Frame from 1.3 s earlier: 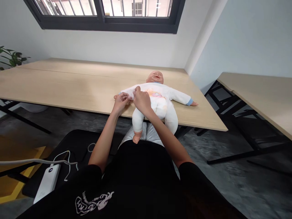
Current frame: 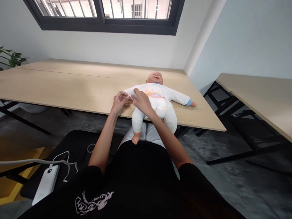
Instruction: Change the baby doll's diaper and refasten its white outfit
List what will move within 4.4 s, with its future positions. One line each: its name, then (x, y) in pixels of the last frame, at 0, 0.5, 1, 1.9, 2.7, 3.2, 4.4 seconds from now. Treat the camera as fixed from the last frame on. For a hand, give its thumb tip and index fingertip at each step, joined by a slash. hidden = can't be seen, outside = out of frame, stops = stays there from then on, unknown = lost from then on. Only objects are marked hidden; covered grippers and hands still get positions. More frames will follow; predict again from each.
left hand: (131, 97)/(126, 97) (131, 97)/(127, 97) (125, 95)/(120, 94) (139, 87)/(131, 87) (152, 94)/(151, 90) (156, 101)/(157, 97) (146, 112)/(144, 113)
right hand: (133, 96)/(133, 95) (132, 95)/(133, 95) (141, 88)/(138, 89) (148, 92)/(144, 91) (148, 100)/(152, 84) (162, 92)/(159, 86) (164, 115)/(162, 116)

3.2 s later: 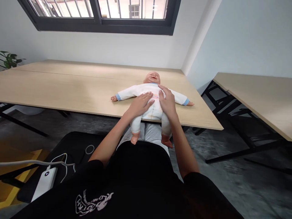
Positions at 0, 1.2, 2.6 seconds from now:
left hand: (153, 101)/(155, 97) (143, 112)/(141, 113) (142, 116)/(140, 117)
right hand: (159, 92)/(156, 86) (162, 115)/(160, 116) (156, 120)/(158, 118)

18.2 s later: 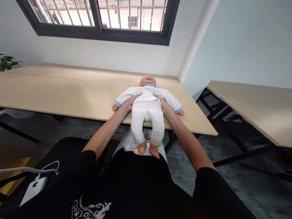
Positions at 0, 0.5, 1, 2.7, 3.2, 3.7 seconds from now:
white printed diaper: (141, 150) (141, 150) (141, 150) (146, 148) (149, 151) (156, 159)

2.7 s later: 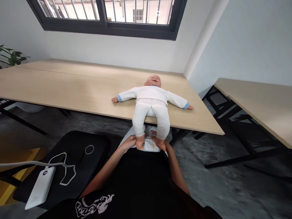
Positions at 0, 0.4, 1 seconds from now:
white printed diaper: (150, 144) (152, 147) (159, 156)
left hand: (143, 137)/(143, 139) (149, 149)/(147, 146) (151, 154)/(153, 150)

